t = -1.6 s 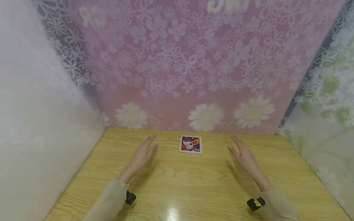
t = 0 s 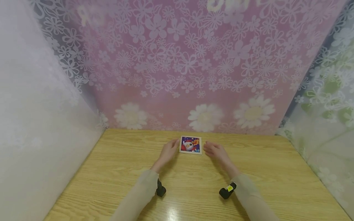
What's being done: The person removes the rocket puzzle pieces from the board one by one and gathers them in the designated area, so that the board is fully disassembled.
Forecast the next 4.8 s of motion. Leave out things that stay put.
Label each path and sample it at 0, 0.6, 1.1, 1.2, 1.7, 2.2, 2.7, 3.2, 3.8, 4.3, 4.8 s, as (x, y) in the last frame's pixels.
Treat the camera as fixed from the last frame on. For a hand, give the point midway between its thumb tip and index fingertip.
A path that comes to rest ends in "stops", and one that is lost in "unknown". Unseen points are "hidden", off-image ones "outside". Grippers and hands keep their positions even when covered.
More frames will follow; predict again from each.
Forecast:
square wooden puzzle board: (191, 145) (190, 145) (191, 146) (192, 147) (192, 148) (192, 149) (192, 151) (193, 153) (193, 155) stops
purple and orange puzzle piece: (196, 141) (196, 141) (197, 142) (197, 142) (198, 143) (198, 144) (198, 146) (199, 148) (199, 149) stops
purple and red puzzle piece: (191, 140) (190, 140) (191, 141) (192, 141) (192, 143) (192, 144) (192, 145) (193, 147) (193, 149) stops
left hand: (183, 139) (184, 140) (184, 140) (184, 141) (184, 142) (184, 144) (183, 145) (184, 147) (184, 149) stops
right hand: (210, 142) (209, 142) (210, 144) (210, 144) (210, 145) (211, 147) (211, 148) (212, 150) (213, 152) stops

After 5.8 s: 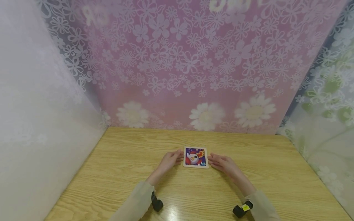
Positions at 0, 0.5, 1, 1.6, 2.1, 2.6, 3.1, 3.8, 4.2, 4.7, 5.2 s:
square wooden puzzle board: (196, 157) (196, 158) (196, 160) (197, 162) (197, 164) (197, 166) (197, 167) (197, 170) stops
purple and orange puzzle piece: (201, 151) (202, 153) (202, 154) (203, 156) (203, 158) (203, 159) (204, 161) (203, 163) stops
purple and red puzzle piece: (195, 151) (196, 152) (196, 153) (196, 155) (196, 157) (197, 159) (197, 161) (197, 162) stops
left hand: (185, 151) (185, 153) (185, 154) (186, 156) (185, 158) (186, 159) (186, 161) (185, 164) (185, 164) (182, 159) (186, 150)
right hand: (216, 154) (215, 156) (216, 157) (217, 159) (217, 161) (217, 163) (218, 165) (218, 167) (218, 168) (220, 165) (210, 169)

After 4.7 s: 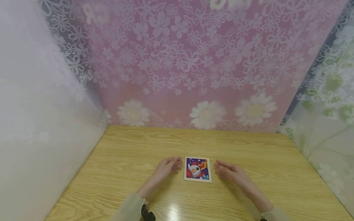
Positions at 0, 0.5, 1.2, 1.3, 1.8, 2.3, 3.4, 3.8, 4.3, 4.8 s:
left hand: (183, 158) (186, 148) (199, 145) (201, 145) (208, 151) (211, 155) (213, 156) (209, 152) stops
right hand: (221, 163) (211, 168) (204, 176) stops

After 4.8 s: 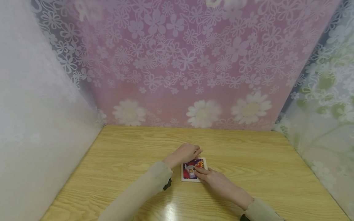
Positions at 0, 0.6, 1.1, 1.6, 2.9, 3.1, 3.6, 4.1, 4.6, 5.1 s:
purple and orange puzzle piece: (201, 162) (201, 162) (201, 162) (201, 162) (200, 161) (199, 161) (199, 160) (199, 161) (199, 161) (191, 155)
left hand: (205, 152) (205, 154) (205, 155) (206, 156) (204, 156) (200, 158) (201, 158) (207, 158) (208, 156) (199, 151)

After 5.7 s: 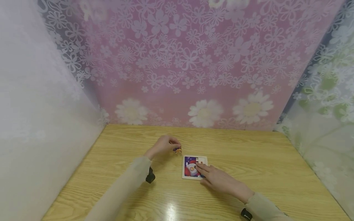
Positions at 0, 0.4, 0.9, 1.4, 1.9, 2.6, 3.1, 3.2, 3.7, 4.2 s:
purple and orange puzzle piece: (178, 150) (167, 147) (162, 146) stops
left hand: (184, 146) (174, 142) (169, 142) (170, 146) (169, 138) (183, 138) (198, 147) (200, 148) (202, 156) (202, 159)

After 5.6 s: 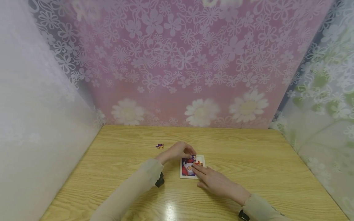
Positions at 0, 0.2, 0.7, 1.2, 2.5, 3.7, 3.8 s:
purple and red puzzle piece: (192, 158) (192, 158) (191, 157) (184, 151) (153, 140) (149, 146) (149, 146)
left hand: (198, 155) (198, 155) (195, 153) (188, 147) (156, 136) (153, 144) (153, 144)

